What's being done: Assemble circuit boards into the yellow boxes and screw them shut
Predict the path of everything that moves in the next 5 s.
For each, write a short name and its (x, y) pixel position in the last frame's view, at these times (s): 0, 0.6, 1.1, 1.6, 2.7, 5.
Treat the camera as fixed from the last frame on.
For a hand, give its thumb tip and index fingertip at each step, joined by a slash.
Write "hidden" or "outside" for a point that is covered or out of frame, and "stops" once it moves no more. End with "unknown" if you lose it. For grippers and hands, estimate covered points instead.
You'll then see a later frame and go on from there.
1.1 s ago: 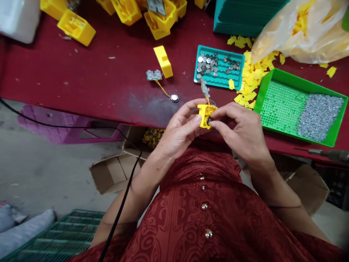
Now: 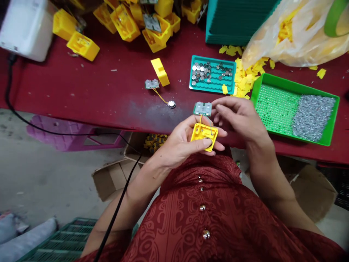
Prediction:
yellow plastic box: (204, 137) (197, 133) (187, 135) (194, 133) (197, 134) (228, 121)
circuit board with wired speaker: (202, 108) (194, 115) (191, 149) (196, 139) (197, 137) (228, 121)
grey electric screwdriver: (324, 153) (324, 153) (324, 153) (324, 153) hidden outside
left hand: (219, 141)/(208, 127) (220, 129)/(206, 125) (190, 149)/(192, 123) (202, 137)/(200, 121) (207, 143)/(205, 121) (237, 121)/(230, 110)
right hand: (211, 107)/(209, 109) (197, 114)/(199, 118) (199, 149)/(192, 152) (204, 142)/(198, 145) (203, 136)/(198, 139) unknown

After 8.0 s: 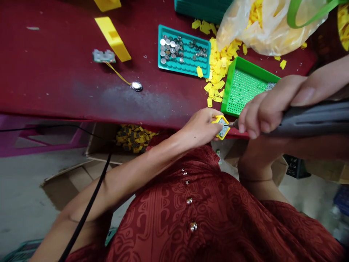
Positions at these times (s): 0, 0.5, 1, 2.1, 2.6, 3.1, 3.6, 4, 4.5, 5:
yellow plastic box: (221, 127) (199, 116) (151, 110) (135, 79) (142, 90) (146, 91) (151, 94) (150, 95) (146, 97) (145, 95)
circuit board with wired speaker: (222, 128) (200, 116) (145, 110) hidden hidden hidden hidden hidden hidden hidden
left hand: (222, 129)/(229, 131) (207, 115)/(206, 107) (147, 102)/(157, 91) (123, 59)/(137, 67) (132, 76)/(144, 76) (141, 76)/(151, 77) (144, 81)/(150, 79) (147, 82)/(153, 80) (147, 90)/(151, 83) (143, 90)/(148, 82)

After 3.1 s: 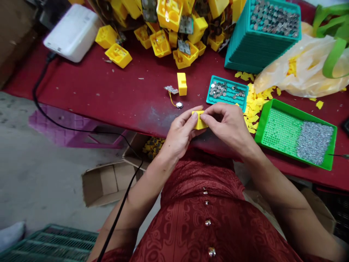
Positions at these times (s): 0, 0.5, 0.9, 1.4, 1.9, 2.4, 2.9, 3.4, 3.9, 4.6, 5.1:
yellow plastic box: (200, 120) (201, 122) (202, 123) (197, 123) (197, 122) (203, 121) (209, 124) (208, 125) (216, 128) (208, 125) (207, 125)
left hand: (202, 111)/(204, 110) (200, 113)/(203, 111) (203, 115)/(205, 112) (201, 119)/(202, 113) (199, 119)/(200, 112) (210, 124)/(206, 112) (215, 128)/(212, 115) (214, 125)/(212, 116) (225, 129)/(221, 123) (214, 125)/(212, 117) (211, 125)/(209, 114)
right hand: (201, 116)/(200, 121) (211, 113)/(206, 113) (203, 119)/(204, 117) (226, 98)/(222, 97) (218, 94)/(215, 98) (205, 119)/(205, 120) (207, 122)/(217, 118) (216, 122)/(217, 121) (223, 124)/(221, 129) (234, 108)/(232, 108) (231, 110)/(227, 102)

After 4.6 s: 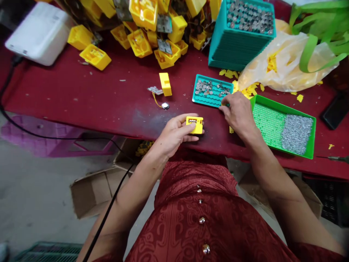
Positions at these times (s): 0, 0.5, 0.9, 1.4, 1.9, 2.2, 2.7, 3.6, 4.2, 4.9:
yellow plastic box: (195, 125) (194, 125) (197, 125) (202, 125) (203, 128) (200, 129) (206, 136) (222, 132) (231, 132) (230, 130)
grey electric screwdriver: (342, 159) (342, 159) (342, 159) (342, 159) (342, 159) (342, 159) (342, 159) outside outside outside
small yellow battery cover: (221, 106) (219, 107) (211, 119) (203, 122) (202, 125) (200, 127) (205, 134) (221, 131) (230, 131) (229, 129)
left hand: (200, 125)/(199, 117) (198, 125)/(196, 114) (200, 125)/(200, 116) (207, 129)/(203, 114) (209, 127)/(206, 119) (202, 123)/(202, 120) (213, 144)/(208, 124) (232, 139)/(221, 121) (242, 137)/(231, 124) (240, 131)/(229, 122)
right hand: (221, 107)/(219, 106) (217, 108)/(212, 101) (215, 118)/(213, 118) (208, 123)/(207, 124) (209, 124)/(205, 128) (208, 125)/(202, 122) (205, 135)/(203, 129) outside outside/(334, 108) outside/(328, 105)

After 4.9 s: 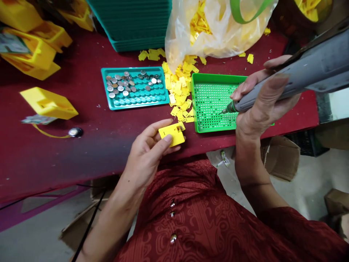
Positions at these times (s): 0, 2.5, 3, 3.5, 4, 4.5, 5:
yellow plastic box: (172, 135) (194, 155) (142, 191) hidden hidden hidden hidden
yellow plastic box: (49, 103) (49, 103) (49, 103) (49, 103) (63, 100) (71, 154) (109, 169)
circuit board with wired speaker: (39, 119) (39, 119) (39, 119) (39, 119) (47, 132) (57, 150) (91, 155)
grey electric screwdriver: (300, 74) hidden (249, 134) stops
small yellow battery cover: (171, 134) (192, 152) hidden hidden hidden hidden hidden
left hand: (179, 134)/(173, 122) (193, 152)/(198, 143) (147, 188)/(151, 185) outside (38, 99)/(60, 92) (70, 157)/(90, 156) (98, 159)/(120, 153)

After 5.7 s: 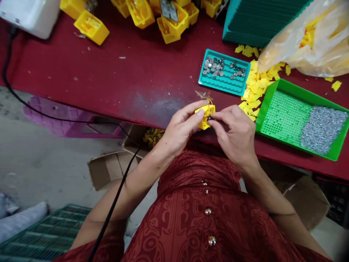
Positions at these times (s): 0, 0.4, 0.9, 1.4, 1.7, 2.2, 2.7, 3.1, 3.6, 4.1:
yellow plastic box: (205, 116) (206, 119) (203, 120) (205, 127) (204, 130) (193, 129) (180, 134) (190, 133) (195, 135) (197, 135)
circuit board with wired speaker: (203, 95) (207, 99) (210, 106) (220, 110) (222, 115) (205, 113) (177, 150) (178, 154) (188, 139) (195, 138)
left hand: (207, 110)/(210, 103) (207, 112)/(211, 105) (215, 118)/(210, 110) (224, 131)/(213, 115) (222, 135)/(214, 118) (204, 124)/(203, 117) (180, 132)/(192, 118) (196, 136)/(197, 121) (200, 144)/(204, 121) (208, 142)/(207, 121)
right hand: (212, 119)/(207, 117) (213, 121)/(209, 122) (227, 120)/(227, 112) (230, 119)/(226, 108) (225, 117)/(221, 104) (211, 118)/(209, 116) (196, 144)/(185, 147) (197, 148)/(190, 153) (202, 135)/(200, 139) (203, 131)/(204, 133)

